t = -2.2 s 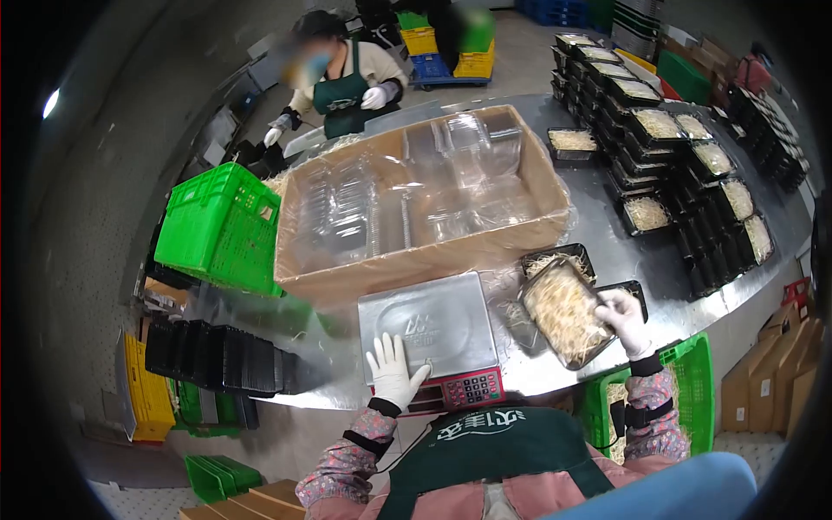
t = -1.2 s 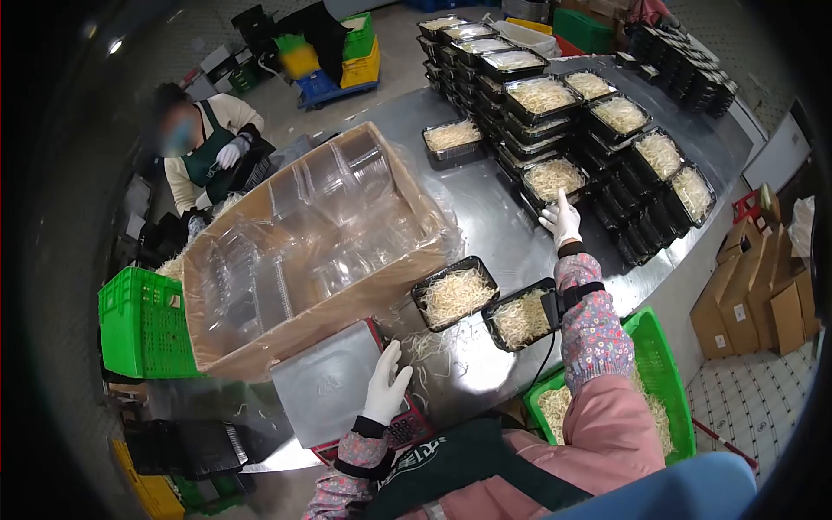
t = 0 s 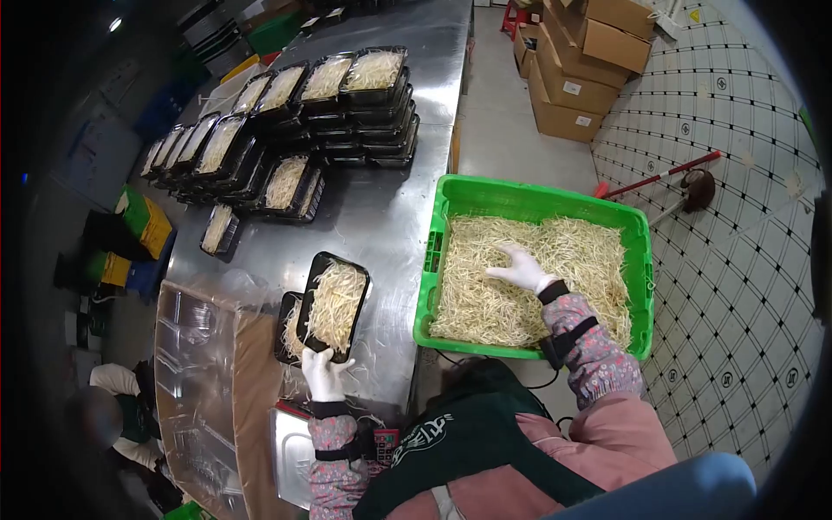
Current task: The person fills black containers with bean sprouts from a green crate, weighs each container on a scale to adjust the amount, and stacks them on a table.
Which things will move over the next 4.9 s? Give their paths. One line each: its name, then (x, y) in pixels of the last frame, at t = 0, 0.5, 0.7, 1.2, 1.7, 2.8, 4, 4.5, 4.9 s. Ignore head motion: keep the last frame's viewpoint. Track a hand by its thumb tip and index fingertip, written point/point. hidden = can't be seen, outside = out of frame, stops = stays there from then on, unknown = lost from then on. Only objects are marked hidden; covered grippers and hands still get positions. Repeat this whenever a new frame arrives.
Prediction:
open black sprout tray: (334, 305) (280, 461) (295, 478) stops
left hand: (327, 354)/(321, 346) (300, 499)/(283, 486) (314, 511)/(300, 501) (304, 502)/(298, 499) (282, 478)/(249, 470) (477, 294)/(481, 247) (467, 293)/(462, 278) (339, 483)/(321, 486) outside
right hand: (488, 273)/(497, 246) (451, 319)/(447, 302) (471, 333)/(459, 320) (483, 290)/(483, 270) (594, 295)/(604, 270) (516, 277)/(496, 245) (500, 322)/(488, 280) (492, 262)/(487, 227) (477, 355)/(453, 331)

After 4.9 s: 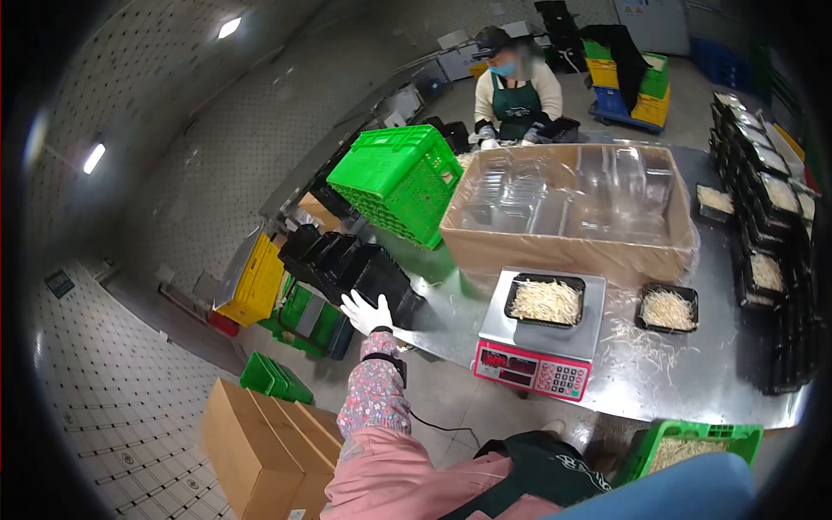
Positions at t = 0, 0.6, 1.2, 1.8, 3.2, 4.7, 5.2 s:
black plastic tray: hidden hidden (387, 273) (640, 322) (694, 484) (650, 382) (651, 387)
left hand: (383, 297)/(352, 290) (364, 303)/(358, 302) (373, 286)/(366, 288) (602, 347)/(605, 340) (672, 482)/(680, 481) (648, 411)/(667, 368) (648, 400)/(665, 373)
right hand: (655, 479)/(677, 458) (636, 458)/(666, 430) (639, 485)/(678, 463) (659, 485)/(681, 476) (691, 500)/(714, 482) (675, 379)/(682, 367) (694, 417)/(707, 400)

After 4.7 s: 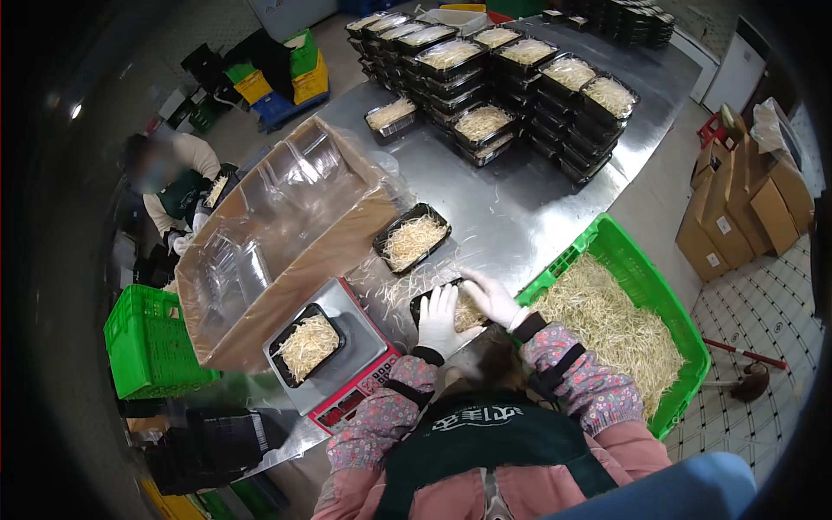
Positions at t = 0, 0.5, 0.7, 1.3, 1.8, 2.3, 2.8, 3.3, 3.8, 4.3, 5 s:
black plastic tray: (452, 307) (461, 306) (466, 310) (447, 312) (452, 300) (411, 232) stops
left hand: (476, 327)/(451, 287) (468, 319)/(457, 289) (447, 319)/(438, 294) (421, 327)/(403, 320) (418, 321)/(416, 306) (390, 263)/(385, 259) (594, 369)/(614, 338) (592, 399)/(620, 394) (583, 395)/(625, 381) (596, 371)/(611, 372) (559, 335)/(587, 321)
right hand: (467, 287)/(465, 271) (516, 299)/(514, 273) (614, 297)/(618, 280) (586, 331)/(589, 307) (532, 342)/(537, 313) (583, 349)/(582, 332) (610, 400)/(628, 374) (620, 424)/(630, 399) (624, 413)/(650, 385) (629, 422)/(639, 402) (623, 393)/(634, 371)

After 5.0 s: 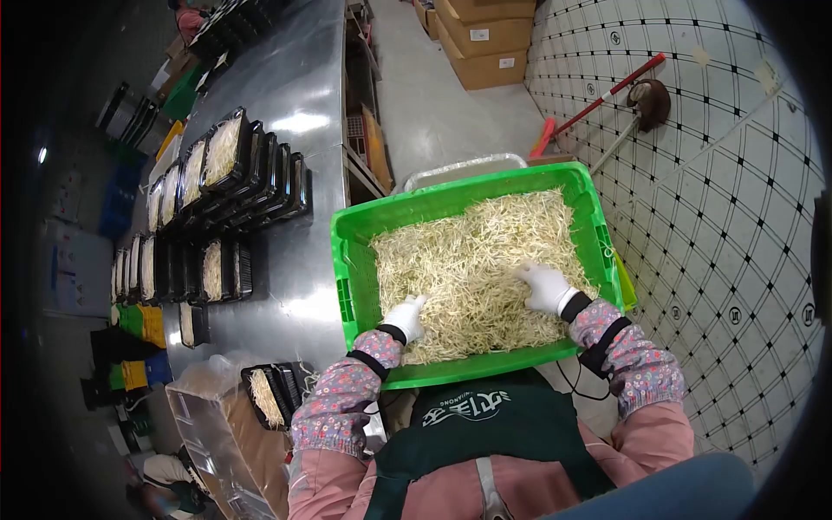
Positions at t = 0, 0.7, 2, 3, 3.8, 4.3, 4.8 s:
black plastic tray: hidden hidden hidden hidden outside (370, 358) (461, 305)
left hand: (421, 331)/(429, 292) (435, 336)/(451, 277) (389, 347)/(373, 326) outside outside (374, 403)/(367, 399) (445, 329)/(440, 332)
right hand: (527, 301)/(513, 275) (482, 327)/(469, 267) (447, 338)/(432, 288) (472, 325)/(433, 308) (462, 328)/(437, 288) (476, 306)/(459, 277) (470, 303)/(458, 260)

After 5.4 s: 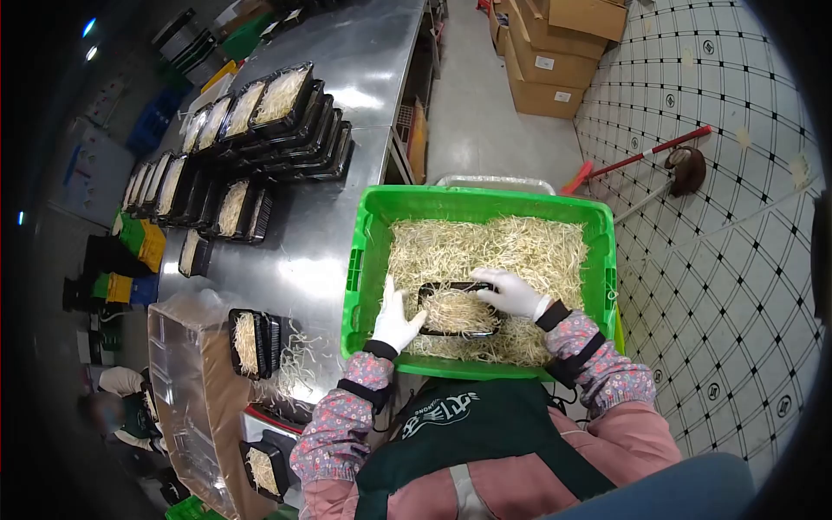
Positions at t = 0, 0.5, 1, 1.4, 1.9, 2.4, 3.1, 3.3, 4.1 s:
black plastic tray: (459, 311) (458, 308) (458, 309) (457, 309) (430, 292) (373, 311) (297, 362) (300, 369) (230, 350)
left hand: (425, 317)/(410, 294) (470, 320)/(467, 292) (418, 307)/(414, 289) (424, 316)/(419, 302) (397, 320)/(390, 292) (348, 349)/(337, 323) (296, 398)/(280, 378) (297, 405)/(281, 387) (243, 391)/(241, 391)
right hand: (476, 301)/(470, 276) (487, 327)/(495, 320) (472, 304)/(474, 300) (449, 323)/(443, 297) (467, 276)/(457, 250) (365, 327)/(346, 313) (286, 357)/(272, 330) (293, 393)/(276, 375) (365, 291)/(359, 274)

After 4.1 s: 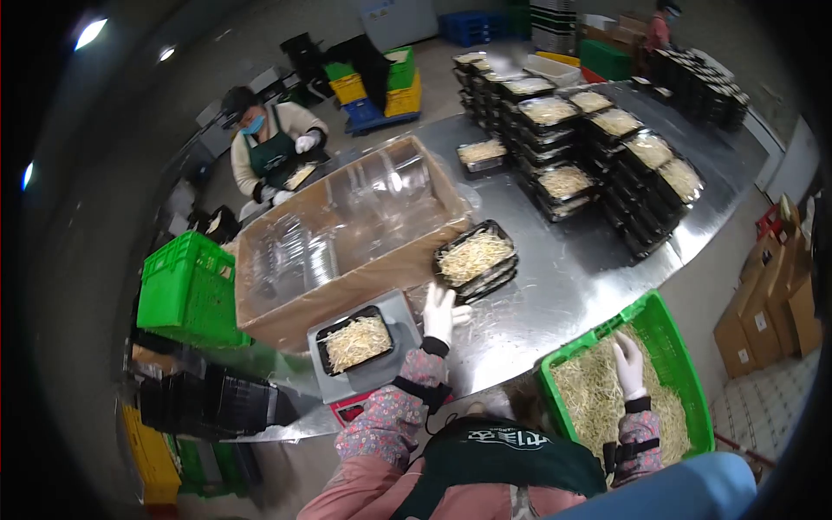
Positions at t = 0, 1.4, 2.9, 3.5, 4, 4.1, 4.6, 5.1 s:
black plastic tray: hidden (514, 331) (546, 301) (546, 301) (546, 301) (546, 301) (546, 301) (620, 340)
left hand: (450, 292)/(433, 284) (495, 362)/(500, 355) (563, 381)/(568, 371) (516, 337)/(517, 322) (507, 319)/(497, 305) (511, 314)/(495, 304) (508, 312)/(505, 300) (595, 338)/(603, 312)
right hand: (613, 349)/(617, 335) (632, 388)/(649, 377) (589, 449)/(593, 419) (575, 424)/(567, 393) (643, 399)/(650, 388) (639, 401)/(646, 386) (603, 410)/(630, 375) (662, 383)/(665, 377)

